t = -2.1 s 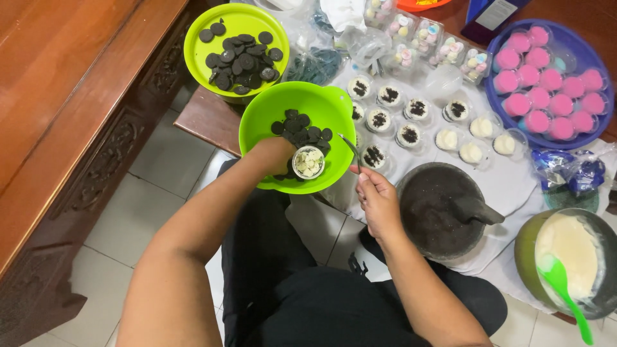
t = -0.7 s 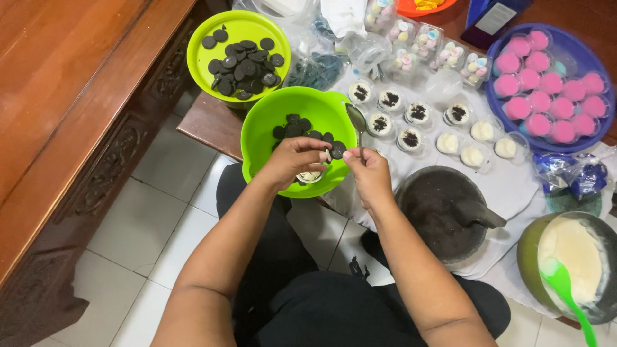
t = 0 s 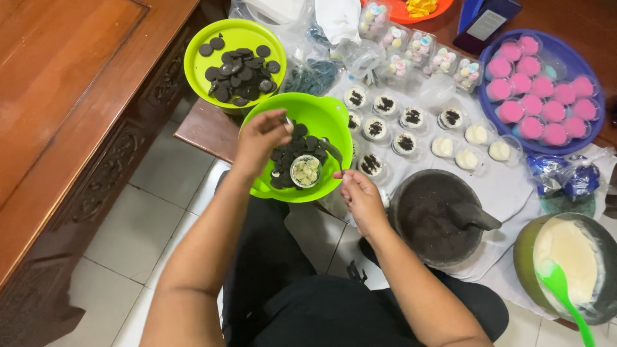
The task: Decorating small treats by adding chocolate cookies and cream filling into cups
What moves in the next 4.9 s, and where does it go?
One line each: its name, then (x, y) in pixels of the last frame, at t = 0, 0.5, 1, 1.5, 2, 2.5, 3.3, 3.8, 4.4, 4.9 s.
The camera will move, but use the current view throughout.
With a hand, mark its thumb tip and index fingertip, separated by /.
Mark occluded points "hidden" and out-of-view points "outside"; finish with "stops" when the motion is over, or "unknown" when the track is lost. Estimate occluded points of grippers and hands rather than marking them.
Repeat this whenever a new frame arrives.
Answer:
metal spoon: (336, 157) (321, 171) (320, 175) (338, 167) (336, 166) (336, 165) (334, 166) (334, 166) (327, 167) (327, 169)
dark chocolate cookie half: (288, 124) (302, 157) (300, 160) (247, 70) hidden hidden hidden hidden hidden hidden
left hand: (292, 127)/(284, 111) (312, 170)/(300, 149) (310, 173)/(298, 153) (253, 80)/(243, 61) (268, 147)/(268, 145) (271, 146)/(270, 150) (277, 155)/(275, 157) (275, 154)/(272, 156) (295, 158)/(299, 142) (311, 168)/(303, 149)
right hand: (346, 177)/(336, 174) (334, 193)/(325, 188) (332, 199)/(324, 195) (349, 192)/(337, 190) (346, 188)/(336, 186) (346, 188)/(336, 185) (345, 188)/(334, 186) (345, 188)/(334, 187) (339, 189)/(330, 187) (340, 191)/(330, 188)

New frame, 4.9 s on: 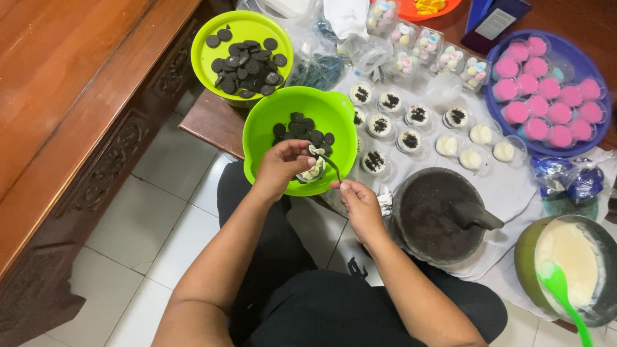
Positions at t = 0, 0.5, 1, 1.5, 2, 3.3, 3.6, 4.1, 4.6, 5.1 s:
metal spoon: (332, 165) (324, 173) (327, 168) (339, 167) (337, 166) (330, 158) (335, 154) (354, 147) (345, 145) (326, 165)
dark chocolate cookie half: (311, 150) (312, 167) (305, 154) hidden hidden hidden hidden hidden hidden hidden
dark chocolate cookie half: hidden hidden hidden hidden hidden (301, 138) (306, 140) (246, 58) hidden hidden
dark chocolate cookie half: hidden hidden hidden hidden hidden (319, 181) (323, 179) (333, 172) (327, 165) (303, 153)
left hand: (316, 163)/(308, 144) (318, 177)/(307, 162) (312, 161)/(301, 147) (287, 156)/(285, 146) (278, 158)/(276, 155) (303, 148)/(296, 131) (309, 152)/(301, 134) (250, 68)/(244, 53) (328, 177)/(324, 151) (312, 165)/(299, 145)
right hand: (344, 186)/(334, 184) (333, 194)/(325, 191) (338, 192)/(329, 190) (347, 189)/(337, 186) (347, 188)/(336, 186) (328, 186)/(328, 185) (332, 184)/(332, 183) (346, 176)/(342, 178) (334, 168)/(334, 168) (338, 184)/(328, 188)

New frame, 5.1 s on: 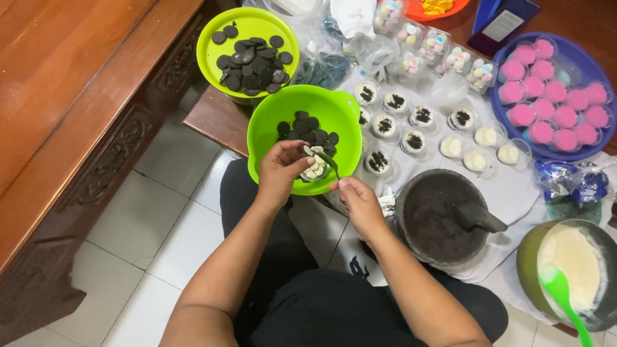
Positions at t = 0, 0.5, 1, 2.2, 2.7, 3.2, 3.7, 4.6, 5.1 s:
metal spoon: (331, 163) (329, 169) (333, 162) (347, 155) (342, 147) (327, 146) (333, 143) (352, 139) (332, 163)
dark chocolate cookie half: hidden hidden hidden hidden (306, 143) (324, 155) (324, 155) (330, 157) (313, 148)
left hand: (316, 162)/(303, 142) (321, 171)/(309, 155) (317, 162)/(306, 147) (280, 129)/(282, 128) (312, 146)/(305, 130) (324, 161)/(317, 154) (325, 162)/(318, 156) (330, 170)/(326, 146) (323, 162)/(311, 141)
right hand: (342, 182)/(332, 186) (337, 187)/(327, 191) (341, 185)/(330, 189) (357, 177)/(346, 181) (336, 165)/(335, 162) (327, 168)/(329, 161) (331, 163)/(331, 160) (337, 163)/(338, 164) (343, 184)/(332, 186)

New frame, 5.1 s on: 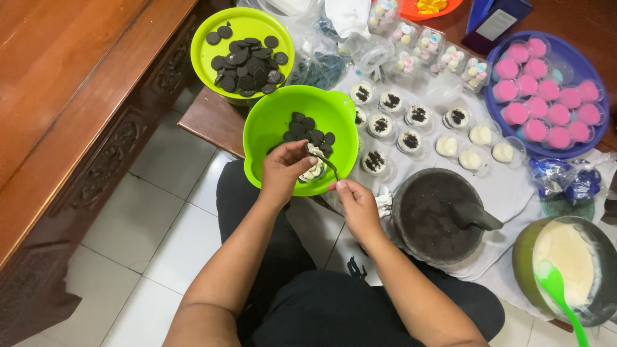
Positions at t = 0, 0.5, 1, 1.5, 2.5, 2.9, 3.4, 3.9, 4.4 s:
metal spoon: (329, 164) (332, 162) (349, 156) (350, 152) (354, 154) (353, 155) (350, 154) (347, 151) (336, 141)
dark chocolate cookie half: (309, 148) (318, 154) (262, 64) hidden hidden hidden hidden hidden hidden
left hand: (319, 162)/(307, 142) (324, 167)/(314, 149) (261, 79)/(258, 57) (280, 136)/(281, 135) (296, 128)/(299, 120) (270, 63)/(269, 52) (278, 144)/(279, 144) (298, 145)/(295, 133) (328, 160)/(323, 153)
right hand: (339, 184)/(329, 187) (339, 184)/(329, 186) (359, 181)/(346, 184) (361, 178)/(348, 182) (361, 178)/(349, 181) (361, 180)/(348, 183) (359, 179)/(348, 182) (357, 176)/(345, 177) (330, 166)/(333, 160)

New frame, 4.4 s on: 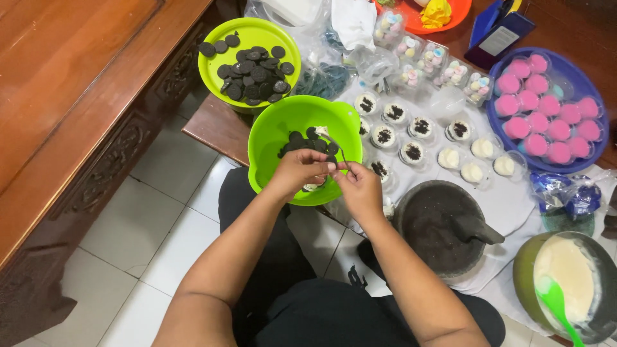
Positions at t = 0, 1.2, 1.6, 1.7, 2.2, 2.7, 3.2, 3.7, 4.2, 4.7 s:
metal spoon: (339, 149) (347, 149) (347, 148) (350, 148) (371, 146) (349, 150) (330, 168) (330, 169) (333, 170) (339, 169)
dark chocolate cookie half: (330, 162) (325, 130) (327, 134) (327, 135) (266, 88) hidden hidden hidden hidden hidden
dark chocolate cookie half: (333, 167) (330, 169) (331, 171) (333, 169) (348, 164) (330, 170) (311, 155) (314, 161) (315, 158) (316, 163)
left hand: (331, 168)/(326, 161) (330, 143)/(323, 121) (334, 148)/(328, 129) (335, 148)/(328, 130) (277, 93)/(269, 77) (333, 185)/(327, 159) (318, 167)/(307, 149) (323, 174)/(312, 156) (324, 169)/(313, 151) (324, 173)/(314, 157)
right hand: (333, 175)/(336, 169) (335, 174)/(339, 173) (338, 176)/(340, 175) (340, 175)/(341, 174) (353, 169)/(355, 172) (335, 173)/(337, 176) (344, 187)/(332, 190) stops

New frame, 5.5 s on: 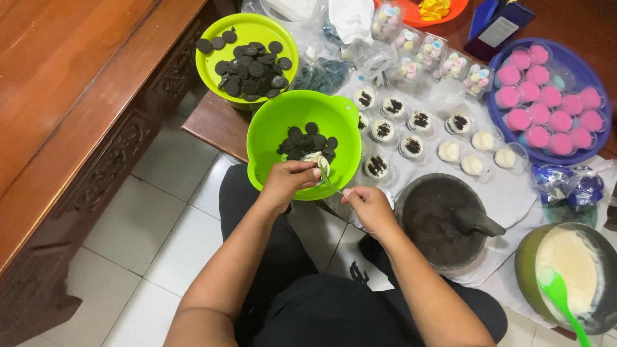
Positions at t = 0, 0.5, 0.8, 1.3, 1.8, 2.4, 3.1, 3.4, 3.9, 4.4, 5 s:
metal spoon: (329, 182) (340, 165) (330, 167) (332, 166) (320, 166) (323, 166) (350, 134) (365, 138) (380, 139) (455, 93) (476, 91)
small clear plastic cup of cream filling: (316, 169) (316, 169) (316, 169) (316, 169) (316, 169) (310, 169) (328, 152) (348, 154) (361, 154) (432, 102) (452, 92)
dark chocolate cookie half: (316, 169) (307, 168) (296, 162) (289, 157) hidden hidden hidden hidden hidden hidden hidden
left hand: (319, 172)/(313, 165) (307, 178)/(305, 164) (298, 172)/(293, 163) (290, 154)/(287, 157) (290, 155)/(286, 153) (296, 165)/(296, 159) (308, 151)/(306, 150) (322, 155)/(321, 154) (323, 149)/(321, 140) (312, 149)/(305, 140) (304, 148)/(296, 139)
right hand: (346, 195)/(342, 202) (361, 182)/(354, 175) (351, 177)/(346, 175) (351, 174)/(347, 173) (335, 173)/(333, 171) (333, 174)/(334, 161) (355, 167)/(357, 165) (356, 157)/(356, 159) (369, 159)/(368, 161) (445, 112)/(445, 112) (466, 101)/(466, 104)

